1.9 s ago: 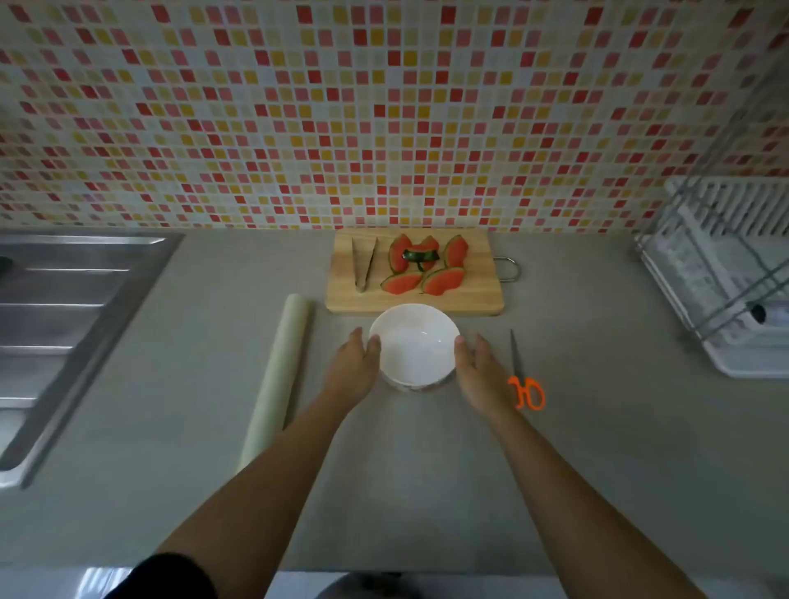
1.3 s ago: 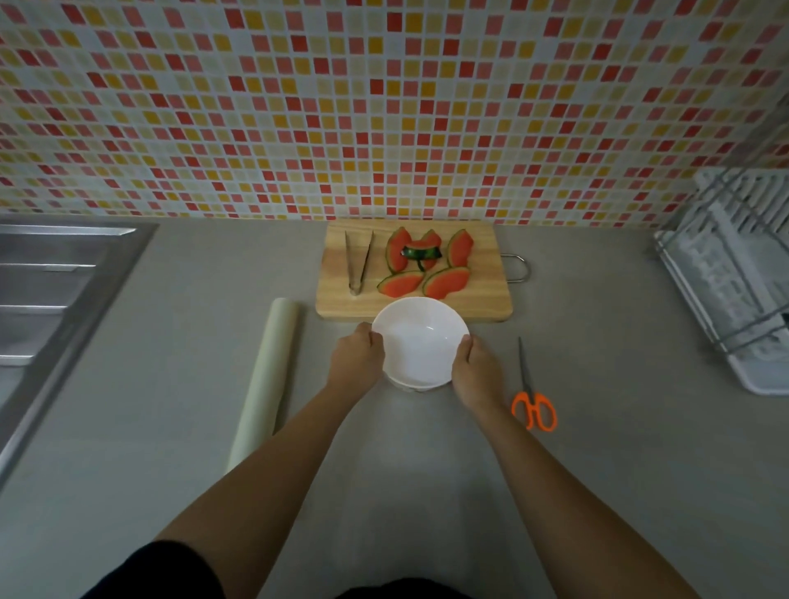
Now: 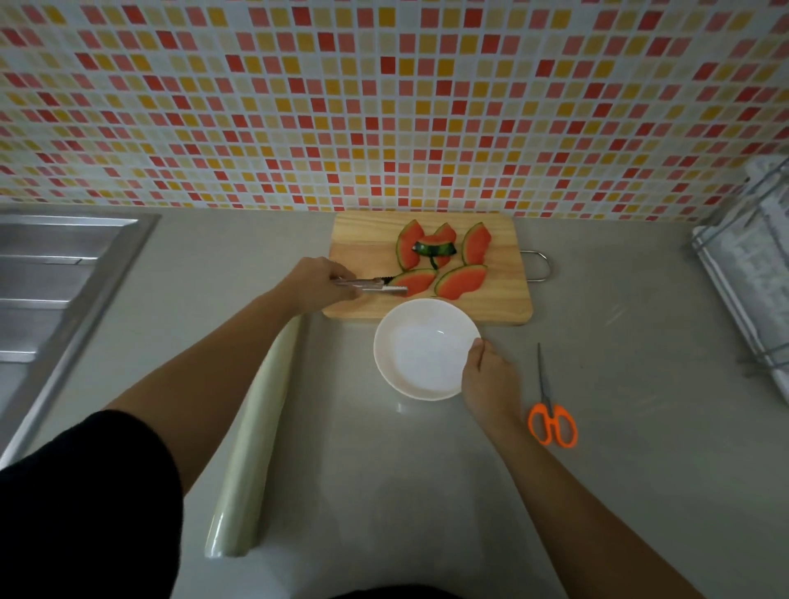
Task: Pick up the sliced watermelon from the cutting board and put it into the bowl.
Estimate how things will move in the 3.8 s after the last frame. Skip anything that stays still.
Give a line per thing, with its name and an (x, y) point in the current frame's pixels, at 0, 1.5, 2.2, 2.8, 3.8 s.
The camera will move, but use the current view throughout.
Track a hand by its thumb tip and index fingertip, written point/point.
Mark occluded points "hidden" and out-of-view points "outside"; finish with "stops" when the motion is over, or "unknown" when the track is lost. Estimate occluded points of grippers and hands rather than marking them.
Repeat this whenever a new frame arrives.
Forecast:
metal tongs: (370, 285) (368, 309) (388, 349) (427, 279) (421, 274)
watermelon slice: (414, 282) (416, 297) (415, 349) stops
watermelon slice: (461, 282) (461, 282) (461, 282) (461, 282) (449, 266)
left hand: (361, 289)/(354, 279) (354, 309)/(356, 311) (395, 341)/(360, 337) (423, 285)/(414, 277) (410, 277)/(405, 284)

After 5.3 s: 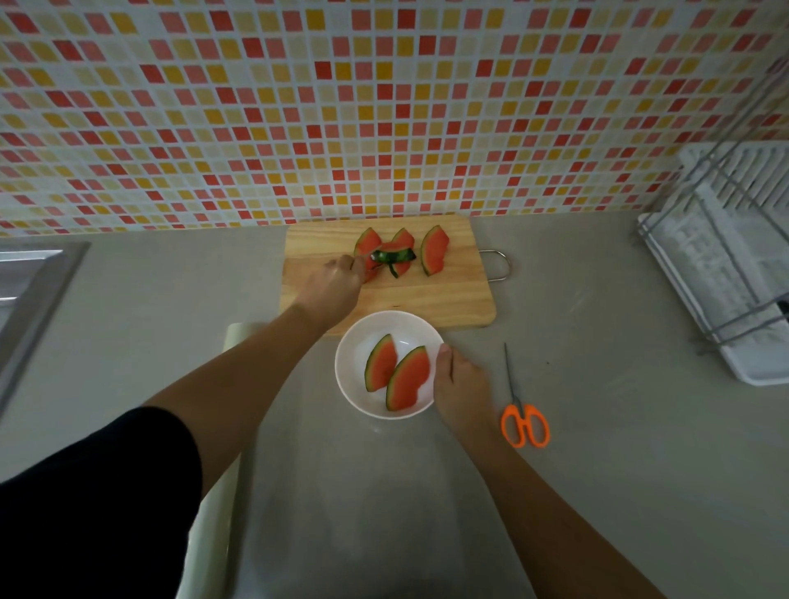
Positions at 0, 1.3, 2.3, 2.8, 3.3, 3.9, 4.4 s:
metal tongs: (364, 262) (348, 325) (363, 253) (350, 271) (340, 340) (334, 375) (376, 261)
watermelon slice: (393, 254) (398, 347) stops
watermelon slice: (366, 251) (366, 251) (378, 251) (376, 256) (379, 317) (378, 359) (377, 366)
left hand: (341, 279)/(349, 267) (346, 310)/(318, 323) (347, 285)/(352, 266) (349, 278)/(339, 274) (318, 357)/(322, 369) (327, 367)/(301, 391) (377, 262)/(370, 279)

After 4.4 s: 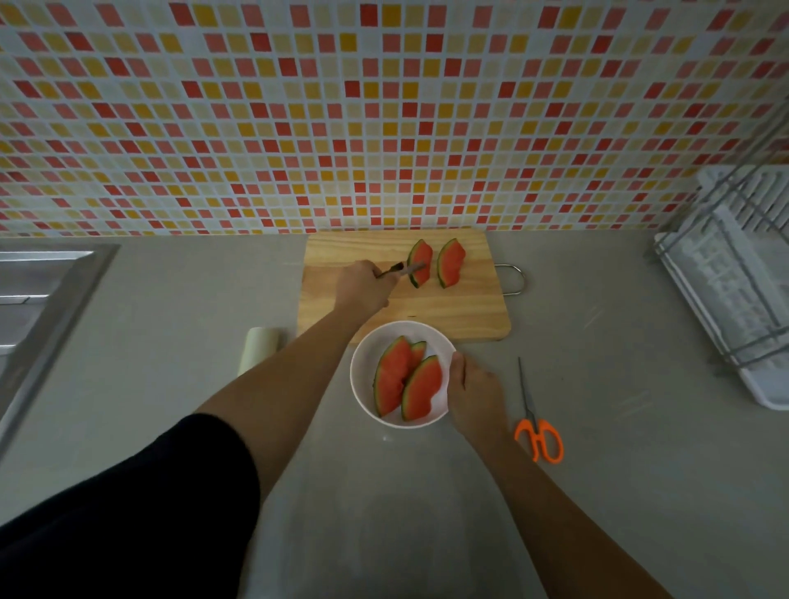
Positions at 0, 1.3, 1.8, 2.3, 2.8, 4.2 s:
metal tongs: (394, 272) (408, 266) (400, 269) (407, 263) (403, 274) (448, 266)
watermelon slice: (420, 263) (420, 263) (427, 265) (437, 262) (429, 264) (422, 384)
left hand: (395, 273)/(388, 289) (404, 274)/(399, 286) (390, 275)/(397, 274) (404, 270)/(402, 273) (395, 279)/(393, 283) (448, 269)/(434, 284)

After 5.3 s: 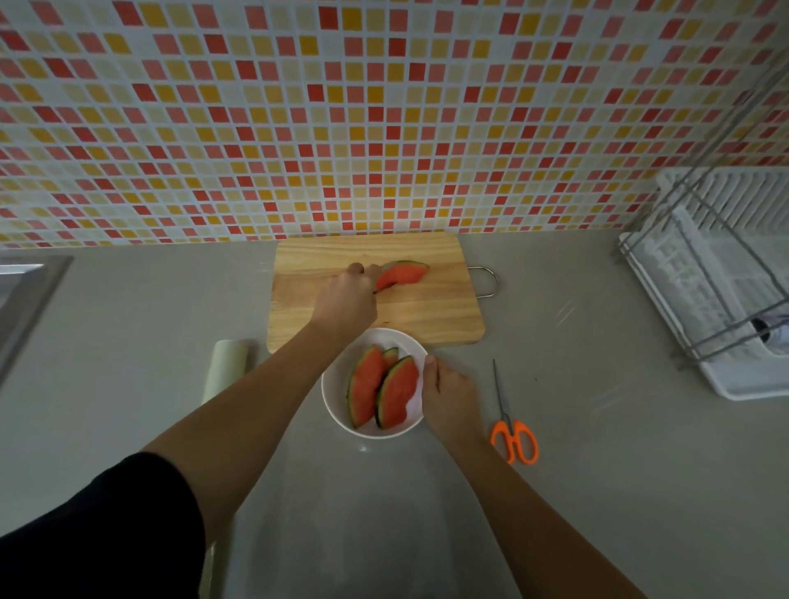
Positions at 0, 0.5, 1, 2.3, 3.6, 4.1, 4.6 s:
metal tongs: (375, 277) (358, 291) (361, 291) (365, 289) (317, 306) (313, 277) (319, 282)
watermelon slice: (401, 274) (383, 284) (383, 284) (383, 283) (399, 402) stops
left hand: (361, 291)/(369, 273) (358, 297)/(346, 293) (360, 299)/(347, 302) (357, 292)/(347, 302) (319, 312)/(297, 319) (313, 288)/(288, 287) (319, 302)/(317, 318)

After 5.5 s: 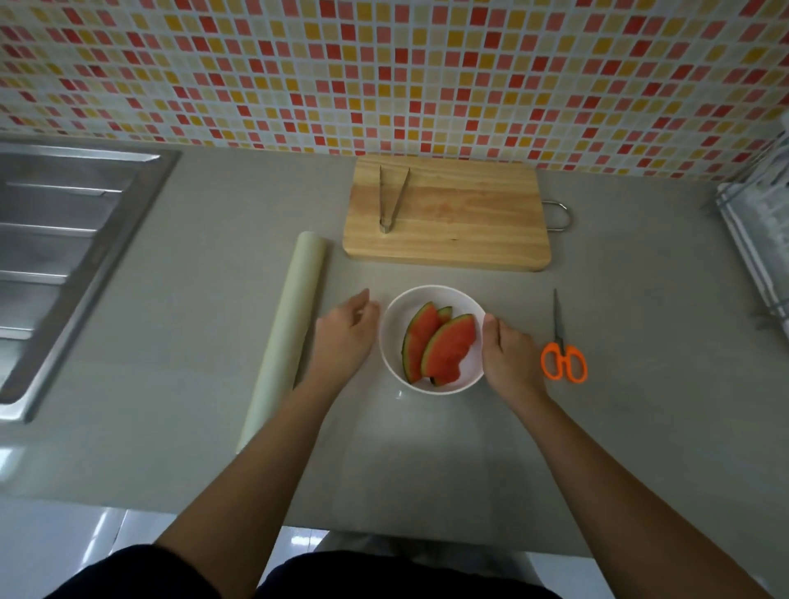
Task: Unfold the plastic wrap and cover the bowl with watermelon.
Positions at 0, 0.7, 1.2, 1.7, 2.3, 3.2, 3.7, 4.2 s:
roll of plastic wrap: (284, 346) (288, 337) (384, 268) (404, 255) (398, 260) (399, 274) (393, 320) (406, 338)
left hand: (367, 299)/(369, 290) (296, 297)/(287, 307) (391, 237)/(376, 232) (418, 228)/(397, 219) (401, 219)/(395, 201) (403, 252)/(401, 262) (407, 292)/(408, 303) (423, 303)/(424, 312)
right hand: (491, 315)/(485, 339) (488, 312)/(477, 334) (465, 333)/(455, 332) (434, 356)/(437, 351) (444, 342)/(441, 365) (484, 347)/(469, 368) (447, 301)/(429, 318) (469, 307)/(460, 308)

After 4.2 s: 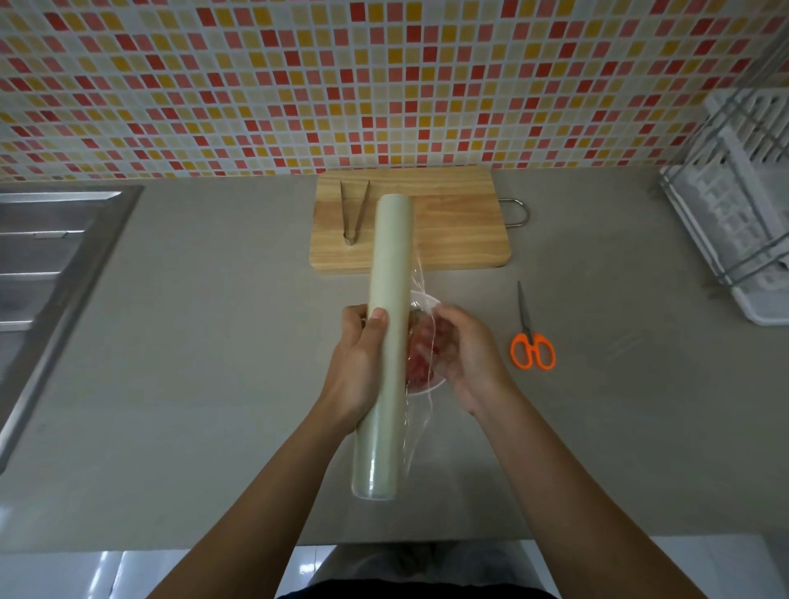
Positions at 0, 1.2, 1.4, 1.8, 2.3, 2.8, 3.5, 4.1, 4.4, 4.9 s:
roll of plastic wrap: (386, 346) (404, 368) (409, 370) (404, 364) (405, 368) (412, 361) (420, 346) (408, 338) stops
left hand: (381, 308)/(385, 316) (393, 325)/(406, 338) (426, 333)/(406, 330) (416, 329)/(412, 327) (413, 330)/(409, 330) (420, 325)/(407, 325) (428, 314)/(409, 302) (436, 315)/(397, 313) (429, 306)/(396, 312) (422, 302)/(400, 320)
right hand: (429, 307)/(420, 309) (454, 276)/(447, 290) (455, 278)/(449, 287) (458, 279)/(451, 287) (459, 285)/(449, 293) (465, 318)/(454, 347) (468, 312)/(458, 324) (482, 312)/(455, 333) (457, 370)/(441, 418) (473, 404)/(479, 439)

